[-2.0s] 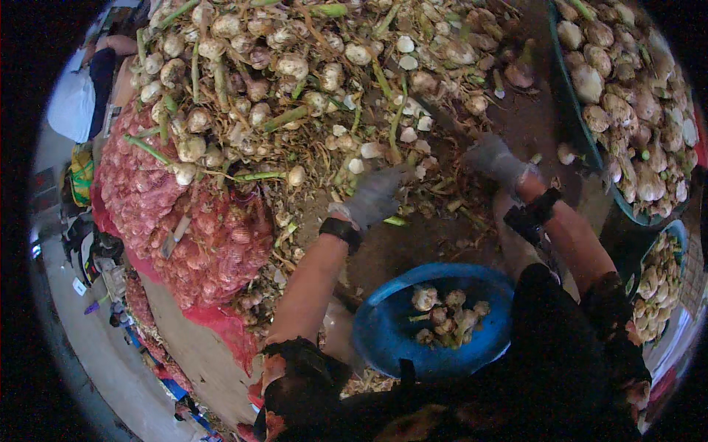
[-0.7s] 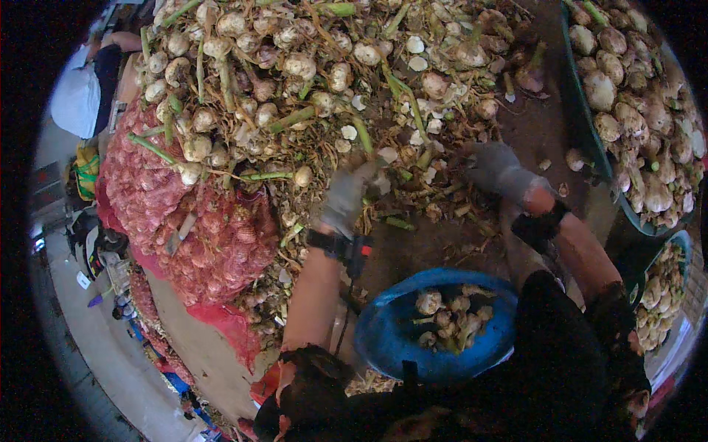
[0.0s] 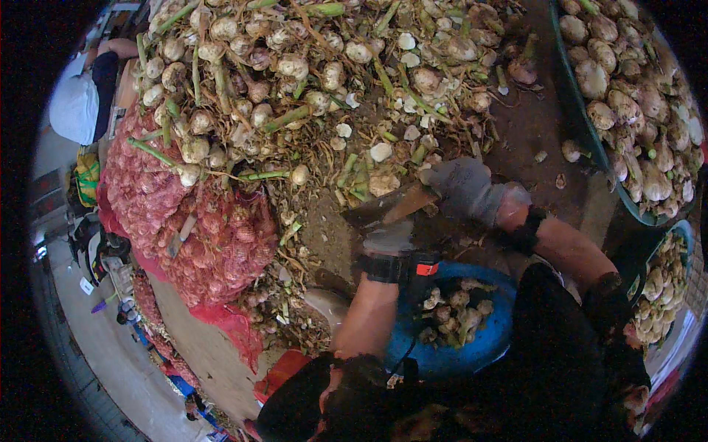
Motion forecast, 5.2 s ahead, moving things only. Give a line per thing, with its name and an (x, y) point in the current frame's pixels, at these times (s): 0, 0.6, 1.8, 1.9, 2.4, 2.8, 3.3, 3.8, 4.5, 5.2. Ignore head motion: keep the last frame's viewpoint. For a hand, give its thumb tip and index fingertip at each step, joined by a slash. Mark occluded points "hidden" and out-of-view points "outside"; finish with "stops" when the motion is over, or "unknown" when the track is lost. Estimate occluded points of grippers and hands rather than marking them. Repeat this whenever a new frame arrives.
broad-bladed knife: (389, 207) hidden (460, 159) (422, 172) (395, 194) (416, 184) (439, 173) (380, 189) (475, 88) hidden
garlic bulb: (383, 183) (410, 212) hidden hidden hidden hidden hidden hidden hidden hidden
garlic bulb with green stalk: (300, 175) (300, 175) (379, 193) (371, 196) (382, 181) hidden hidden hidden hidden hidden
garlic bulb: hidden hidden hidden hidden hidden hidden (403, 138) (378, 169) (462, 162) hidden
left hand: (379, 190)/(393, 176) (418, 207)/(415, 188) (374, 190)/(382, 181) (369, 189)/(379, 179) (393, 199)/(400, 183) (384, 165)/(372, 135) (400, 184)/(376, 170) (384, 195)/(387, 181) (412, 164)/(384, 142) (273, 110)/(236, 110)
right hand: (441, 199)/(430, 180) (485, 165)/(483, 153) (479, 178)/(474, 164) (469, 180)/(465, 166) (436, 188)/(425, 168) (498, 155)/(496, 136) (465, 176)/(465, 161) (433, 194)/(418, 166) (473, 135)/(456, 139) (487, 167)/(488, 154)

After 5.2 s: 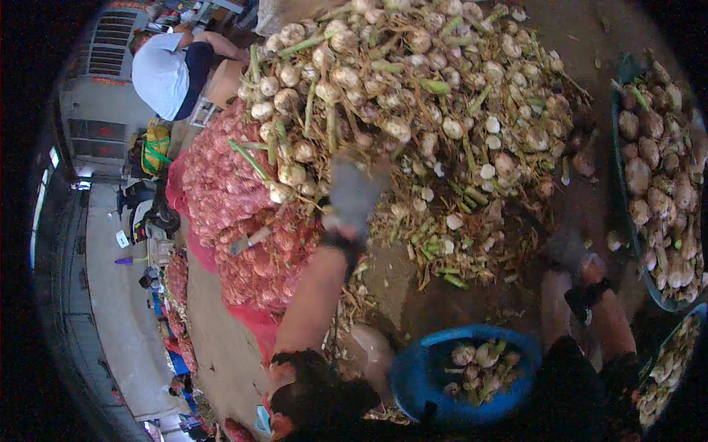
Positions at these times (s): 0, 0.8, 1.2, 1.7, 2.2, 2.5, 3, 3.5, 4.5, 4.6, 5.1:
broad-bladed knife: hidden hidden (477, 266) (489, 253) (490, 246) (491, 241) (492, 233) (503, 259) hidden hidden (496, 234)
garlic bulb: hidden (480, 268) (463, 246) (481, 240) hidden hidden hidden hidden hidden hidden hidden
garlic bulb: hidden hidden hidden hidden hidden hidden (501, 275) (489, 239) hidden hidden hidden
garlic bulb: hidden hidden hidden hidden hidden hidden hidden hidden (372, 167) (369, 169) (470, 269)
left hand: (387, 166)/(354, 154) (478, 250)/(471, 241) (460, 244)/(482, 244) (500, 262)/(492, 250) (465, 179)/(432, 143) (429, 154)/(405, 157) (510, 255)/(508, 243) (482, 232)/(498, 226) (362, 161)/(373, 167) (361, 158)/(371, 164) (466, 252)/(473, 252)
right hand: (547, 249)/(550, 237) (518, 245)/(513, 228) (514, 270)/(511, 252) (519, 259)/(514, 241) (565, 244)/(566, 233) (554, 250)/(557, 239) (531, 247)/(527, 232) (537, 265)/(535, 241) (555, 241)/(558, 226) (551, 244)/(555, 229) (516, 252)/(516, 238)

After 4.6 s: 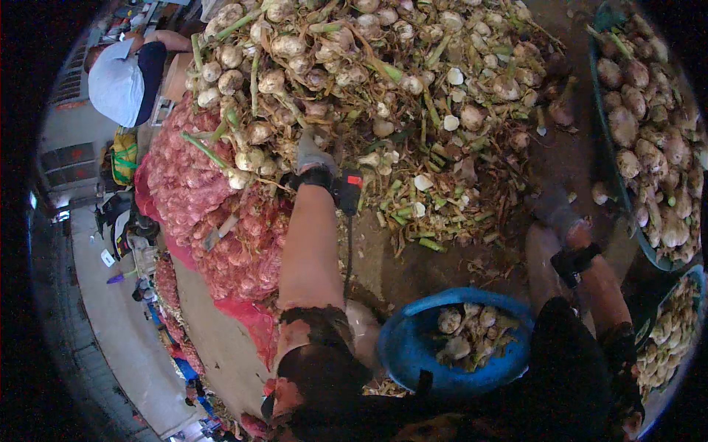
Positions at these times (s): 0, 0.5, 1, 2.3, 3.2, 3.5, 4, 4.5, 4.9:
broad-bladed knife: hidden (467, 192) (462, 211) hidden (435, 231) (451, 220) (459, 219) (466, 219) (419, 218)
garlic bulb: (322, 137) (442, 232) (422, 218) hidden hidden hidden hidden hidden hidden
garlic bulb: hidden hidden hidden (415, 168) (433, 205) (438, 211) hidden hidden hidden
garlic bulb with green stalk: hidden hidden (372, 210) (372, 210) (372, 210) (372, 210) (395, 204) (407, 201) (431, 206)
left hand: (312, 127)/(324, 131) (435, 215)/(443, 213) (427, 213)/(436, 206) (425, 173)/(408, 168) (451, 218)/(463, 210) (443, 213)/(451, 202) (376, 217)/(374, 193) (402, 223)/(391, 213) (437, 224)/(436, 216)
right hand: (528, 199)/(531, 184) (491, 210)/(489, 195) (500, 219)/(495, 203) (527, 212)/(525, 199) (479, 226)/(472, 209) (485, 222)/(479, 201) (508, 199)/(510, 182) (486, 220)/(487, 206) (474, 227)/(462, 203)

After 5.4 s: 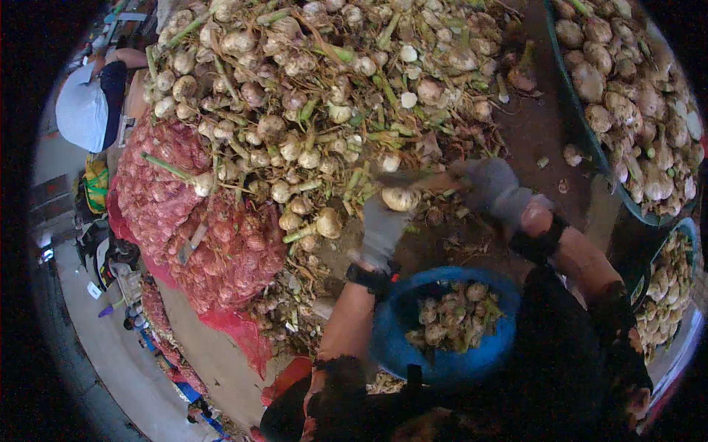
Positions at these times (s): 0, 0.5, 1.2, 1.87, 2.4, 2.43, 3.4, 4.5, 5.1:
broad-bladed knife: (418, 180) (447, 112) (463, 160) (437, 175) (444, 181) (428, 183) hidden (397, 222) (410, 214)
garlic bulb with green stalk: (399, 197) (443, 170) (437, 277) hidden hidden hidden hidden hidden hidden
garlic bulb: hidden hidden hidden (341, 228) (367, 215) (368, 215) (451, 301) hidden hidden
large garlic bulb with green stalk: (329, 223) (329, 223) (329, 223) (354, 215) (360, 216) (361, 216) (378, 217) (373, 205) (396, 199)
left hand: (412, 209)/(404, 190) (426, 198)/(409, 170) (426, 253)/(422, 228) (334, 214)/(348, 209) (354, 204)/(377, 197) (353, 205)/(376, 197) (436, 262)/(440, 243) (382, 209)/(385, 196) (412, 212)/(400, 199)
right hand: (467, 188)/(456, 172) (458, 176)/(454, 170) (486, 177)/(480, 161) (467, 200)/(462, 176) (471, 187)/(469, 172) (461, 193)/(459, 177) (496, 163)/(495, 150) (441, 208)/(435, 197) (440, 199)/(435, 185)

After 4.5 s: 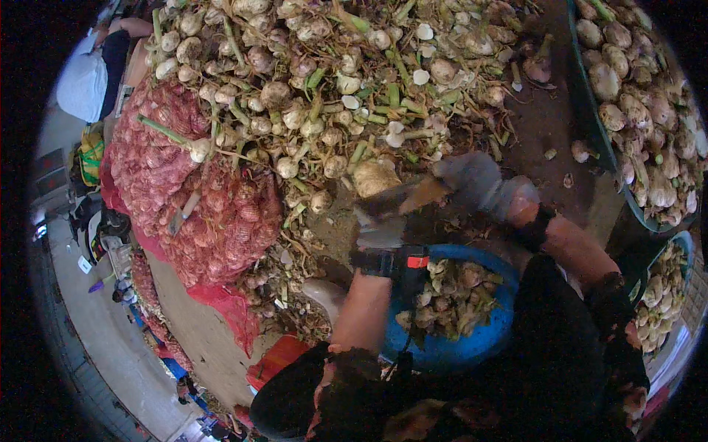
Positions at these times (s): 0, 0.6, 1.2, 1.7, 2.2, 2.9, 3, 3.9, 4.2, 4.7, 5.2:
broad-bladed knife: (400, 199) (414, 192) (434, 155) (449, 128) (430, 158) (412, 193) (410, 184) (404, 164) (405, 173) (406, 191) (411, 181)
large garlic bulb with green stalk: (376, 179) (400, 175) (377, 218) hidden hidden hidden hidden hidden hidden hidden hidden
garlic bulb: (335, 167) (335, 167) (335, 167) (335, 163) (408, 208) (400, 175) (394, 174) hidden hidden hidden hidden
garlic bulb: (321, 201) (321, 201) (321, 201) (321, 201) (321, 201) (321, 201) (321, 201) (399, 203) (399, 187) (399, 174) (443, 270)
left hand: (385, 184)/(388, 172) (415, 190)/(403, 177) (360, 214)/(390, 185) (342, 158)/(340, 162) (400, 179)/(402, 180) (414, 181)/(421, 178) (413, 181)/(419, 177) (392, 183)/(405, 176) (385, 170)/(406, 164) (403, 179)/(417, 171) (394, 200)/(381, 188)
right hand: (446, 187)/(441, 176) (446, 178)/(442, 164) (497, 134)/(497, 123) (471, 159)/(475, 140) (474, 164)/(465, 150) (445, 185)/(437, 162) (445, 180)/(438, 159) (449, 169)/(435, 154) (501, 155)/(498, 141) (450, 188)/(444, 168) (498, 146)/(500, 132)

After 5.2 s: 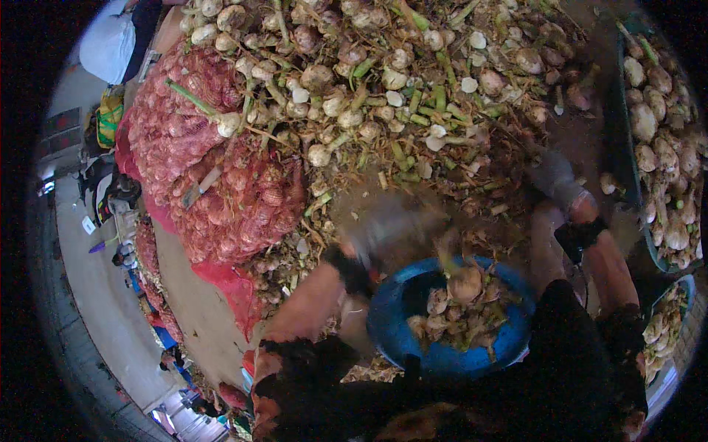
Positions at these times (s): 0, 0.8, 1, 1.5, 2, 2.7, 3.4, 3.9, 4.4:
broad-bladed knife: (438, 190) (447, 177) (440, 184) (422, 204) (435, 176) (450, 144) (440, 181) (419, 202) (508, 101)
garlic bulb with green stalk: (319, 155) (429, 223) (421, 198) (425, 182) (462, 281) (458, 287) stops
large garlic bulb: hidden hidden hidden hidden hidden (401, 136) (427, 185) (426, 171) (483, 170)
garlic bulb: hidden hidden hidden hidden hidden (367, 154) (377, 164) stops
left hand: (421, 208)/(408, 193) (428, 200)/(428, 193) (404, 179)/(421, 176) (444, 209)/(447, 193) (466, 252)/(473, 240) (402, 167)/(395, 158) (439, 195)/(431, 175) (431, 208)/(434, 189) (470, 196)/(460, 159)
right hand: (525, 166)/(527, 153) (475, 191)/(460, 173) (523, 179)/(521, 161) (471, 206)/(466, 187) (527, 168)/(528, 150) (475, 181)/(476, 164) (481, 190)/(474, 173) (478, 199)/(470, 184) (505, 145)/(488, 141)

